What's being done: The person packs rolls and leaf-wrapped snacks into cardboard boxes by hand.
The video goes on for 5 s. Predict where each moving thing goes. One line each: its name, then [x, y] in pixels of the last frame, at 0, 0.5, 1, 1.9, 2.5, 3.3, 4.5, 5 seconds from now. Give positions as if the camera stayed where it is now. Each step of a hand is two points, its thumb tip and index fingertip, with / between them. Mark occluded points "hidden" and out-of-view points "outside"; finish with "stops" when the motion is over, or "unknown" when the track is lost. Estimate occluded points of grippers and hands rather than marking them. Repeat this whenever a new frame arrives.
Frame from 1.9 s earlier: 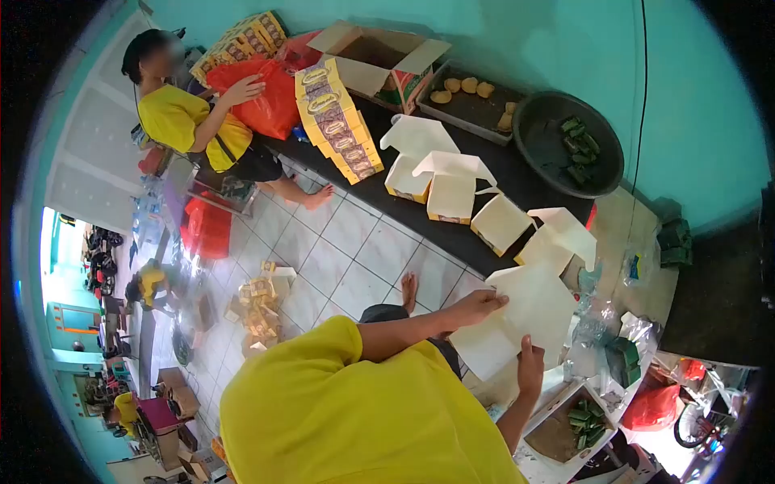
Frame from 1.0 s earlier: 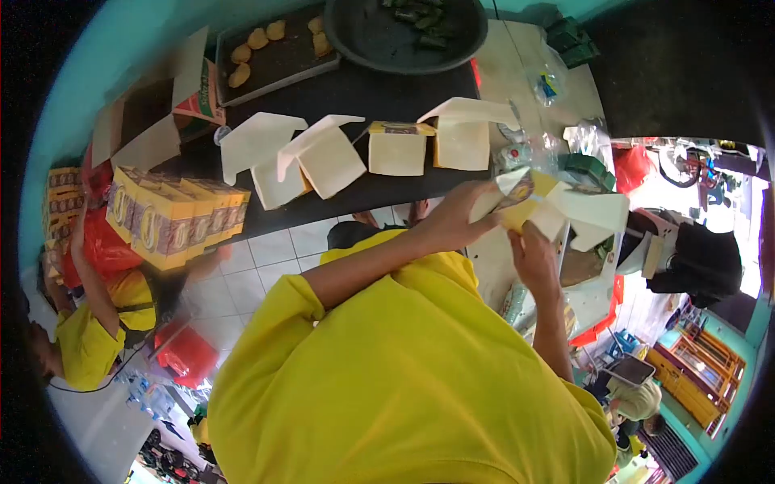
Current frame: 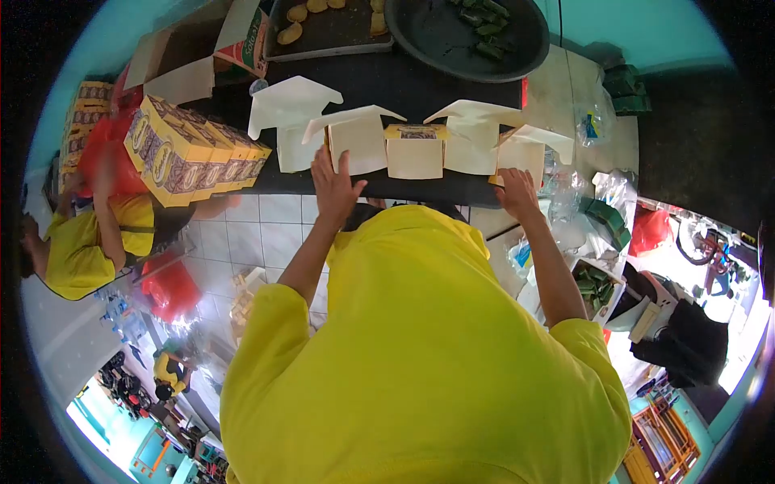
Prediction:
stack of white paper liners: hidden [532, 213] [540, 212] [531, 219] [466, 168] [447, 187] [463, 183] [447, 191]
white paper liner: hidden hidden hidden hidden hidden [537, 179] [521, 167] [521, 167]
left hand: [364, 180]/[346, 153] [343, 174]/[338, 163] [343, 180]/[344, 165] [500, 207]/[493, 173] [454, 163]/[459, 163] [424, 171]/[428, 172] [452, 172]/[457, 179] [441, 181]/[445, 185]
right hand: [498, 190]/[499, 173] [482, 191]/[491, 168] [516, 227]/[518, 231] [525, 215]/[525, 202] [454, 183]/[467, 168] [563, 190]/[559, 193] [453, 189]/[465, 182] [486, 199]/[479, 199]

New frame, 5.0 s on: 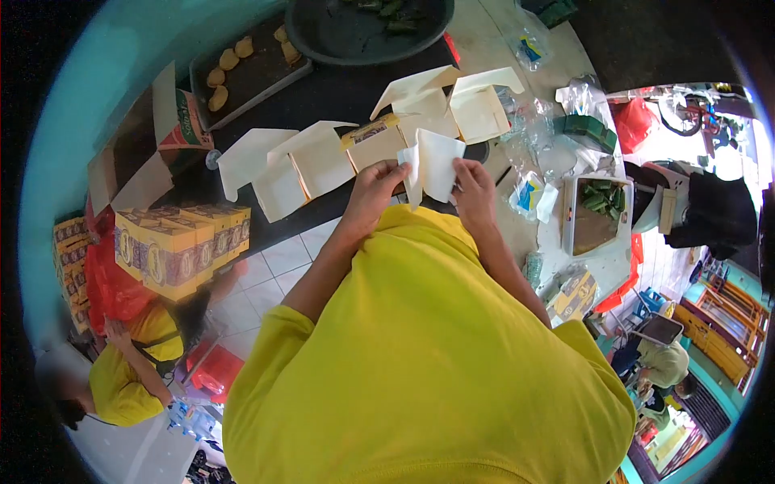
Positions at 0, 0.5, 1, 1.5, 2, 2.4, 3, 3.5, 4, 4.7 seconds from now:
stack of white paper liners: [413, 172] [398, 163] [406, 182] [372, 193] [388, 189] [332, 214] [358, 203] [378, 194] [361, 181] [304, 211]
white paper liner: [441, 163] [406, 155] [446, 167] [428, 122] [428, 125] [428, 125] [423, 112] [430, 115] [425, 125] [425, 125]
left hand: [406, 165]/[413, 167] [394, 165]/[387, 156] [395, 172]/[395, 174] [358, 182]/[363, 183] [377, 181]/[380, 179] [318, 204]/[323, 198] [342, 194]/[351, 191] [359, 185]/[364, 182] [359, 176]/[346, 164] [282, 211]/[284, 205]
right hand: [458, 161]/[452, 165] [414, 153]/[405, 158] [458, 154]/[455, 159] [399, 141]/[402, 136] [427, 171]/[427, 173] [359, 155]/[366, 146] [418, 135]/[415, 128] [417, 150]/[418, 145] [367, 190]/[376, 177] [329, 194]/[339, 196]

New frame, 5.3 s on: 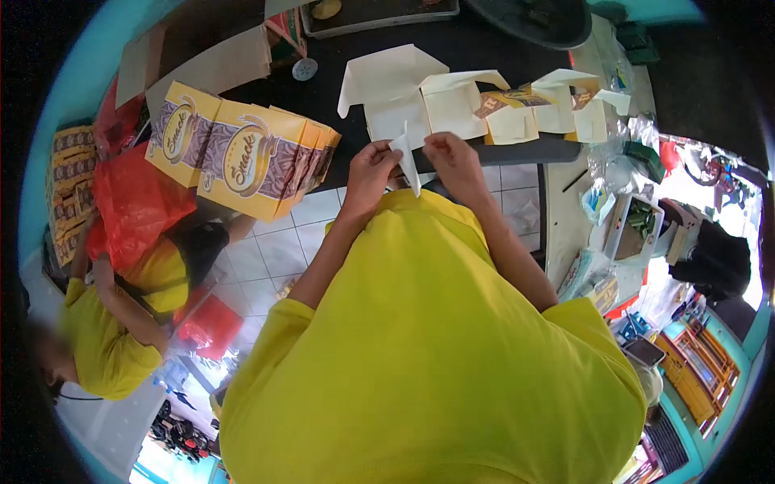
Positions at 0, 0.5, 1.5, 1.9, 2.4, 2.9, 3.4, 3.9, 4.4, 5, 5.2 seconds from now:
stack of white paper liners: [406, 161] [428, 156] [384, 179] [396, 188] [547, 191] [608, 196] stops
stack of small patterned paper cups: [304, 69] [304, 69] [304, 69] [304, 69] [304, 69] [304, 69] [304, 69] [304, 69] [359, 46] [464, 23] [478, 52]
left hand: [397, 149]/[395, 146] [427, 147]/[417, 135] [372, 173]/[369, 170] [378, 178]/[379, 172] [458, 142]/[453, 134] [499, 133]/[493, 129] outside outside [302, 64]/[296, 72] [473, 49]/[458, 32] [494, 49]/[485, 47]
right hand: [430, 150]/[434, 141] [437, 154]/[441, 151] [399, 117]/[402, 117] [409, 128]/[398, 131] [559, 195]/[556, 190] [626, 184]/[636, 185] [634, 62]/[629, 62] [588, 35]/[586, 32] [581, 27]/[576, 22] [495, 40]/[485, 34] [513, 52]/[501, 44]

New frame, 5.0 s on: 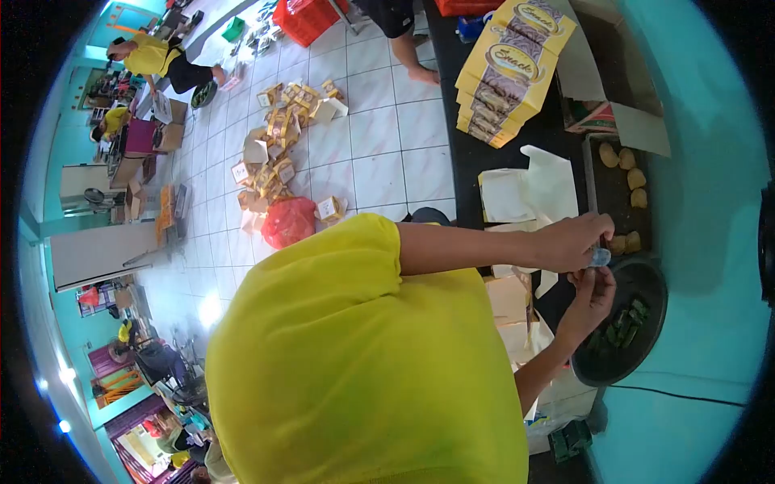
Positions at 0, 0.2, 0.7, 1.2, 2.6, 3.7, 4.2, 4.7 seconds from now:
stack of small patterned paper cups: [598, 257] [573, 268] [555, 275] [545, 262] [510, 207] [487, 219] [490, 218] [476, 220]
green leaf-wrapped snack: hidden hidden hidden hidden [582, 418] [512, 366] stops
left hand: [588, 250]/[600, 239] [586, 269]/[585, 265] [596, 297]/[592, 297] [567, 289]/[583, 282] [557, 255]/[551, 250] [536, 252]/[531, 245] [556, 236]/[550, 234] [530, 256]/[525, 254]
right hand: [592, 273]/[595, 266] [582, 288]/[587, 280] [578, 312]/[583, 309] [576, 301]/[583, 295] [578, 428]/[590, 414] [604, 348]/[617, 346] [606, 333]/[618, 330] [584, 381]/[594, 376]

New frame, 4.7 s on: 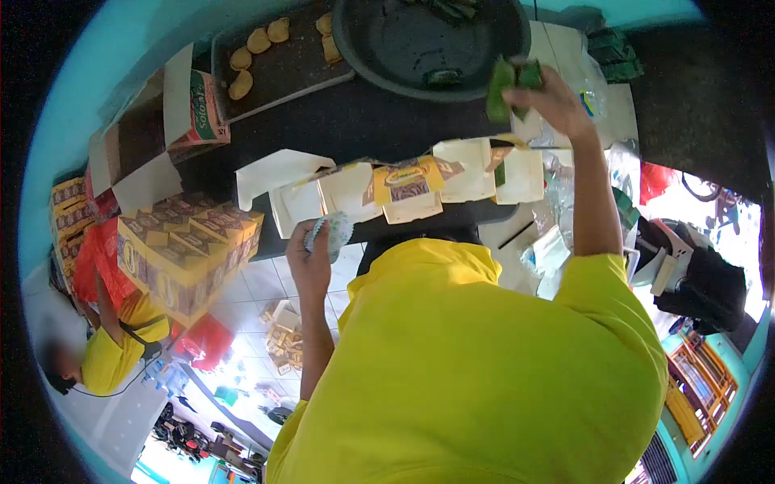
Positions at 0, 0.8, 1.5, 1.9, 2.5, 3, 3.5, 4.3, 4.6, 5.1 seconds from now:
stack of small patterned paper cups: [331, 234] [375, 262] [337, 243] [312, 224] [316, 235] [344, 290] [316, 304] [270, 260] [267, 258] [308, 236]
green leaf-wrapped snack: [500, 91] [457, 171] [443, 158] stops
green leaf-wrapped snack: [528, 85] [469, 188] hidden hidden hidden [381, 184] stops
green leaf-wrapped snack: hidden hidden hidden hidden [408, 47] [325, 234] [322, 179] [327, 179] stops
green leaf-wrapped snack: hidden hidden hidden hidden [422, 33] [341, 220] [333, 189] [274, 194] stops
left hand: [324, 226]/[325, 229] [373, 253]/[369, 254] [332, 237]/[331, 240] [307, 216]/[307, 218] [310, 227]/[310, 233] [337, 287]/[336, 288] [308, 300]/[311, 302] [266, 256]/[265, 249] [263, 253]/[263, 247] [292, 221]/[309, 236]
right hand: [503, 95]/[500, 70] [453, 200]/[462, 178] [426, 125]/[409, 125] [433, 48]/[427, 27] [409, 43]/[417, 25] [325, 244]/[332, 221] [312, 200]/[330, 181] [330, 196]/[331, 181] [328, 195]/[325, 182] [314, 233]/[325, 231]

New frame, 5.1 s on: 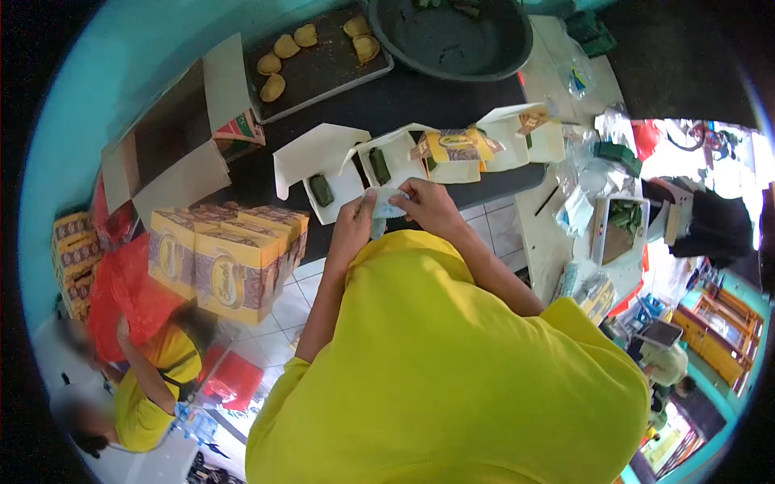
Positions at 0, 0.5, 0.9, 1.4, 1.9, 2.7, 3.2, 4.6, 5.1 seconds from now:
stack of small patterned paper cups: [385, 206] [360, 236] [365, 279] [340, 260] [396, 222] [454, 195] [370, 200] hidden hidden
golden pastry: [366, 48] [366, 48] [354, 57] [338, 68] [416, 204] [542, 152] hidden hidden hidden
left hand: [372, 189]/[383, 209] [344, 226]/[353, 224] [345, 271]/[363, 267] [327, 252]/[336, 268] [394, 194]/[407, 197] [460, 175]/[460, 178] [376, 173]/[384, 179] [199, 141]/[197, 144] unknown
right hand: [392, 201]/[401, 200] [344, 69]/[336, 53] [359, 66]/[343, 44] [338, 65]/[343, 51] [421, 218]/[413, 193] [547, 154]/[537, 142] [524, 163]/[506, 149] [218, 139]/[217, 132] unknown

